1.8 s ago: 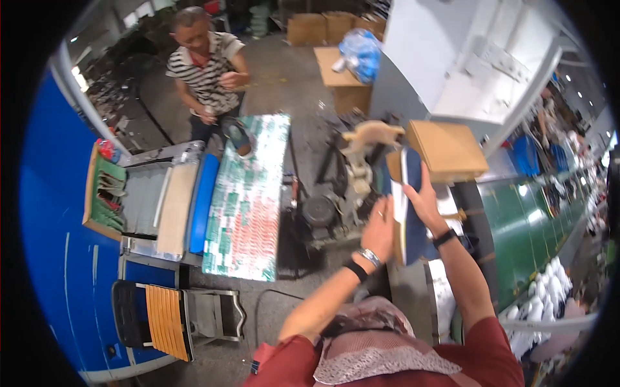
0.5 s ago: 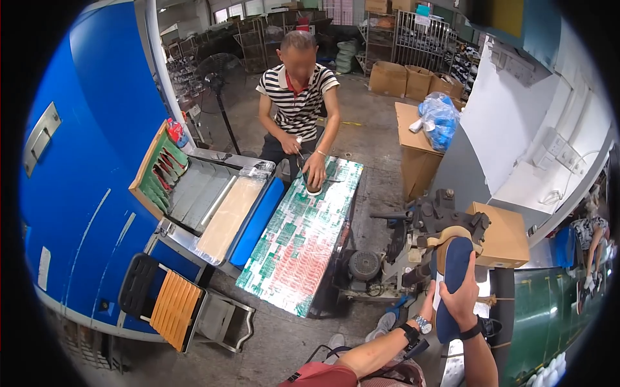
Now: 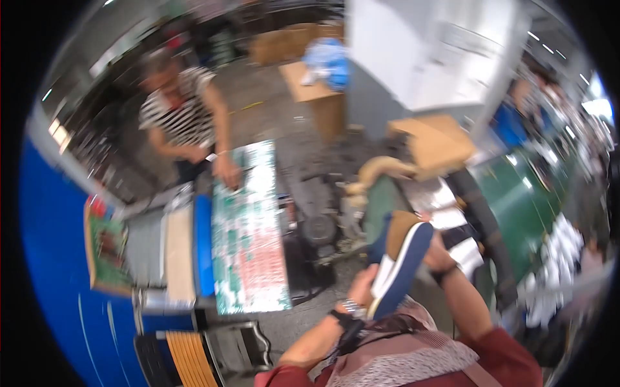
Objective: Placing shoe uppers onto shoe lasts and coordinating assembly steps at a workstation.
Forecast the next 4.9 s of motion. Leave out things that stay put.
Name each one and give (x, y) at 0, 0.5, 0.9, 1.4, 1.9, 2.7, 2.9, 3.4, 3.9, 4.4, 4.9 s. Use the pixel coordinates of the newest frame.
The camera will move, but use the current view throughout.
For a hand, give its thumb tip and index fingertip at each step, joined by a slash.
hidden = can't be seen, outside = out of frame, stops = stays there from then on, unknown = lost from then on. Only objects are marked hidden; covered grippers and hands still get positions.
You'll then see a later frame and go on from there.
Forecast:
navy and tan sneaker: (399, 266) (369, 312) (446, 270) (473, 251) (467, 252) (504, 208) stops
green shoe last: (385, 201) (395, 214) (496, 258) (489, 284) (487, 284) (488, 286) (490, 284) (478, 284) (459, 341) outside (393, 369)
navy and tan sneaker: hidden hidden (463, 229) (463, 229) (460, 226) (505, 191) (505, 185) (505, 185) hidden hidden hidden
green shoe last: hidden (485, 284) (485, 284) (485, 284) (485, 284) (475, 295) (472, 294) (470, 304) (443, 350) outside outside
left hand: (375, 264)/(387, 268) (347, 315)/(345, 307) (433, 275)/(426, 262) (466, 256)/(466, 248) (459, 257)/(467, 242) (505, 203)/(505, 197) (493, 263)/(492, 262) (470, 274)/(459, 275) (444, 324)/(442, 321) (398, 376)/(398, 372) (397, 347)/(402, 339)
right hand: (424, 211)/(410, 213) (410, 219)/(398, 205) (493, 261)/(517, 244) (491, 294)/(504, 285) (493, 289)/(500, 282) (483, 284)/(463, 298) (479, 279)/(465, 298) (470, 285)/(456, 311) (442, 349)/(436, 347) outside outside

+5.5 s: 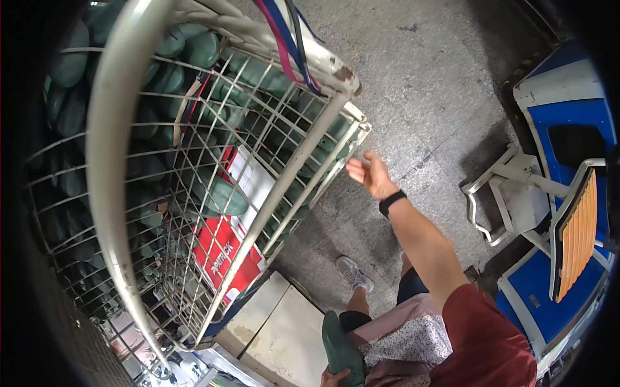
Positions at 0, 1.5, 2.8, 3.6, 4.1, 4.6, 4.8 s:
green shoe last: (342, 350) (286, 267) hidden hidden hidden hidden hidden
left hand: (348, 371)/(344, 362) (397, 358)/(388, 353) (399, 336)/(399, 332) outside outside outside outside
right hand: (365, 154)/(358, 157) (292, 287)/(289, 271) (330, 306)/(317, 294) (328, 368)/(323, 359) outside outside outside

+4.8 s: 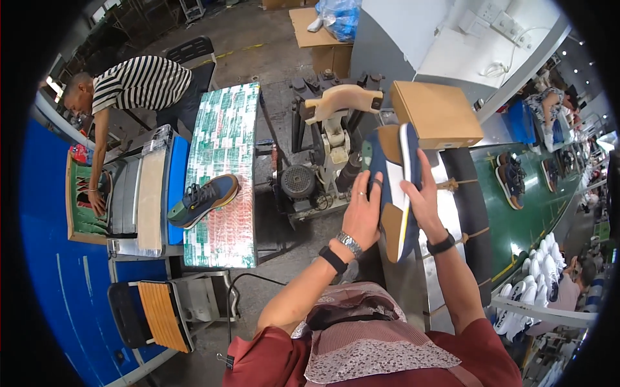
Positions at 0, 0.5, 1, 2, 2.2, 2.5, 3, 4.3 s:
navy and tan sneaker: (395, 192) (370, 169) (371, 185) (344, 290) (340, 281) (402, 238) (455, 209) (443, 213)
green shoe last: (367, 155) hidden hidden (387, 189) (395, 187) (488, 210) (454, 272) (450, 282)
navy and tan sneaker: (204, 200) (204, 200) (204, 200) (204, 200) (204, 200) (204, 200) (204, 200) (334, 240)
left hand: (375, 220)/(378, 177) (374, 205)/(358, 174) (371, 204)/(379, 208) (308, 297)/(307, 273) (310, 294)/(299, 278) (383, 248)/(362, 234) (410, 234)/(417, 220) (309, 266)/(298, 240)
right hand: (406, 184)/(421, 152) (373, 165)/(378, 121) (384, 182)/(392, 137) (389, 176)/(353, 178) (388, 176)/(354, 178) (464, 217)/(438, 210) (447, 275)/(453, 272) (384, 251)/(376, 250)

